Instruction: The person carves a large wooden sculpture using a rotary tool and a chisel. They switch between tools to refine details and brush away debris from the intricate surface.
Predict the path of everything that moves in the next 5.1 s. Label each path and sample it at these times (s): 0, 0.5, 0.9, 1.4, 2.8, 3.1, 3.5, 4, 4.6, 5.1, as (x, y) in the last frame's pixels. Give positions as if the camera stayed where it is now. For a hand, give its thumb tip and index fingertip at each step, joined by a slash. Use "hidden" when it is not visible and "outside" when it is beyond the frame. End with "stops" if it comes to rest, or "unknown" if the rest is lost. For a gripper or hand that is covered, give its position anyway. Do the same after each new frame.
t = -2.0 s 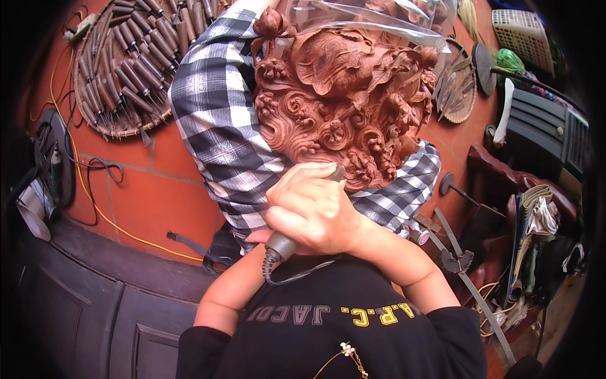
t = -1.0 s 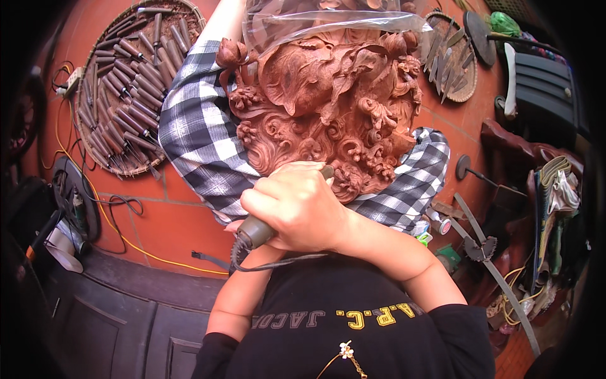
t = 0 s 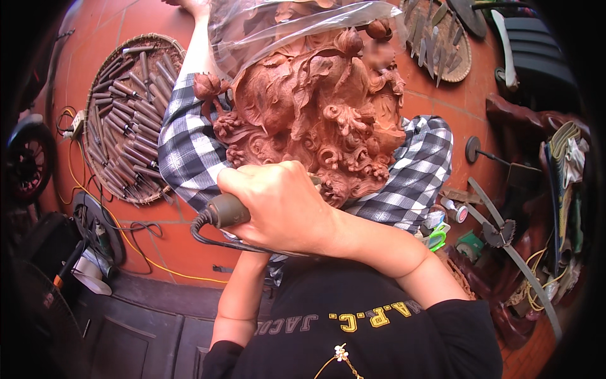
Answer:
grey corded rotary tool: (260, 199) (255, 198) (255, 185) (245, 183) (269, 221) (264, 207) (267, 220) (294, 228) stops
left hand: (291, 199)/(278, 194) (287, 199)/(273, 193) (288, 198)/(274, 191) (283, 198)/(268, 191) (308, 191)/(291, 182) (313, 183)/(296, 174) (315, 198)/(297, 191) (325, 210)/(310, 205) (330, 198)/(312, 193) (330, 199)/(310, 194)
right hand: (223, 221)/(232, 190) (226, 219)/(230, 191) (212, 202)/(233, 176) (212, 194)/(226, 170) (250, 238)/(246, 226) (237, 233)/(241, 213) (245, 243)/(246, 228) (277, 252)/(279, 245) (283, 248)/(284, 240) (283, 248)/(285, 241)

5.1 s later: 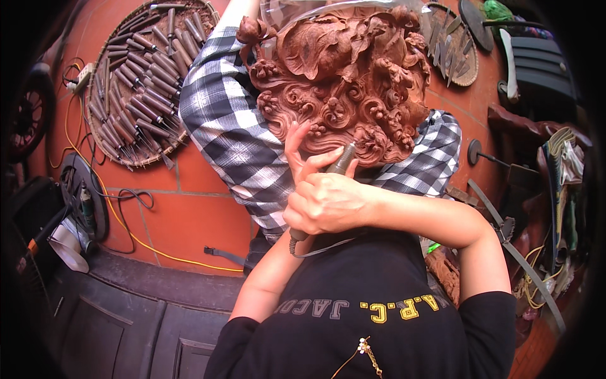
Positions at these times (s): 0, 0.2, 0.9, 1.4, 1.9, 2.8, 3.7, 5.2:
grey corded rotary tool: (324, 189) (322, 187) (317, 191) (312, 182) (314, 188) (322, 203) (347, 245) (376, 234)
small reddish sanding bit: hidden hidden (356, 146) (349, 135) (352, 139) (376, 148) (383, 172) (406, 168)
left hand: (358, 163)/(343, 152) (356, 163)/(340, 152) (355, 167)/(340, 153) (351, 166)/(335, 147) (352, 168)/(338, 147) (362, 178)/(356, 156) (383, 199)/(375, 198) (399, 187)/(400, 192)
right hand: (304, 214)/(308, 205) (304, 209)/(305, 201) (308, 195)/(296, 187) (297, 194)/(293, 187) (287, 202)/(294, 190) (294, 226)/(305, 212) (367, 270)/(366, 269) (405, 235)/(435, 220)

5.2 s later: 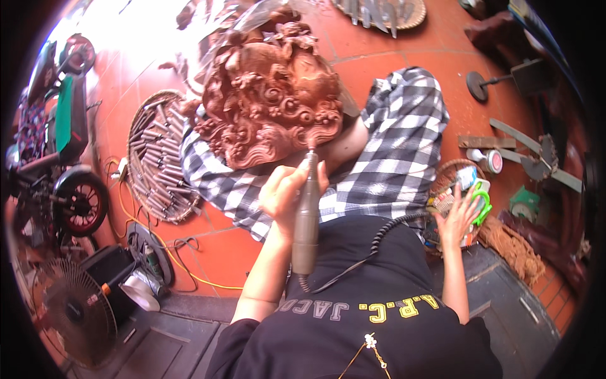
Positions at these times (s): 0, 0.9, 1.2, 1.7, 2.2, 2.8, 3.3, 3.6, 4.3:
grey corded rotary tool: (306, 216) (373, 166) (364, 173) (361, 174) (359, 175) (355, 176) (356, 176) (354, 176) (354, 190)
small reddish sanding bit: (312, 143) (353, 119) (338, 129) (336, 132) (337, 136) (331, 134) (331, 134) (329, 134) (325, 146)
left hand: (322, 163)/(309, 167) (358, 158)/(356, 147) (355, 156)/(359, 150) (354, 156)/(355, 158) (358, 156)/(343, 167) (354, 155)/(335, 168) unknown
right hand: (436, 214)/(459, 183) (366, 183)/(363, 180) (355, 193)/(358, 186) (348, 196)/(353, 189) (345, 198)/(353, 195) (342, 199)/(348, 195) (341, 198)/(347, 196) (342, 201)/(348, 198) (376, 205)/(372, 222)

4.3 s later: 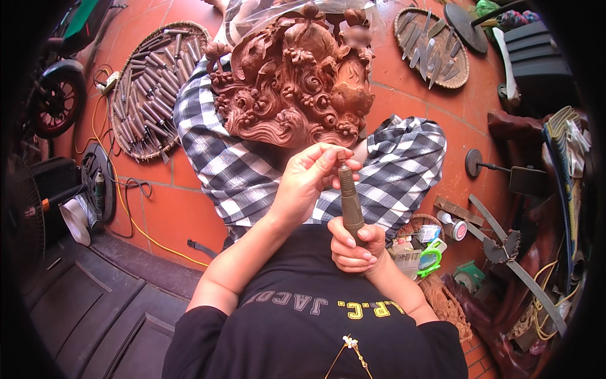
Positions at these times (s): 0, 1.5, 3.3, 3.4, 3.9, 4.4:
grey corded rotary tool: (351, 208) (349, 215) (356, 214) (352, 203) (356, 186) (371, 208)
small reddish sanding bit: (341, 156) (341, 170) (350, 176) (349, 159) (363, 170) (401, 209)
left hand: (329, 148)/(347, 151) (333, 161)/(353, 171) (375, 223)/(341, 218) (373, 211)/(339, 207) (381, 189)/(359, 208) (387, 219)/(366, 225)
right hand: (366, 230)/(355, 244) (348, 238)/(343, 245) (335, 245)/(342, 246) (329, 237)/(337, 239) (404, 181)/(404, 157) (401, 219)/(401, 205)

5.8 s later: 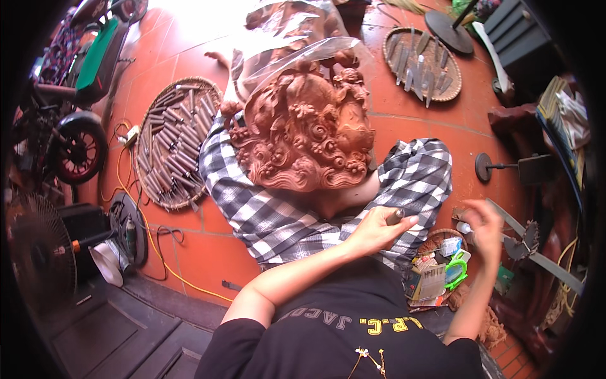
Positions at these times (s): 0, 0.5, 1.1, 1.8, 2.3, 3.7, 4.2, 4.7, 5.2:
grey corded rotary tool: (392, 221) (435, 211) (429, 196) (429, 199) (439, 198) hidden hidden hidden hidden
left hand: (413, 219)/(395, 235) (291, 174)/(287, 165) (214, 150)/(212, 151) (225, 159)/(204, 149) (213, 143)/(196, 132) (193, 161)/(168, 148) (146, 223)/(156, 205) (171, 165)/(194, 166) (185, 173)/(203, 171)
right hand: (469, 219)/(470, 204) (423, 214)/(425, 217) (419, 198)/(422, 203) (419, 197)/(419, 200) (436, 193)/(439, 202) (412, 158)/(420, 147) (478, 150)/(475, 146) (555, 134)/(545, 112) unknown

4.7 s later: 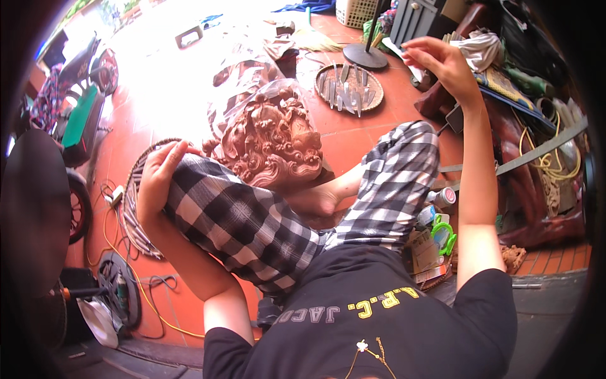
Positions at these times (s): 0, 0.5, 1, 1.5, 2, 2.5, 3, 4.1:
wooden-handled paintbrush: hidden hidden hidden (280, 39) (265, 51) (282, 12) outside (284, 103)
left hand: (180, 146)/(192, 157) (191, 148)/(200, 156) (198, 131)/(198, 126) (274, 54)/(276, 52) (281, 52)/(285, 49) (276, 56)/(280, 51) (262, 45)/(268, 38) (193, 330)/(183, 328)
right hand: (410, 51)/(402, 48) outside (287, 13)/(287, 9) (281, 41)/(285, 38) (268, 54)/(272, 53) (283, 17)/(285, 17) outside (296, 75)/(299, 77)

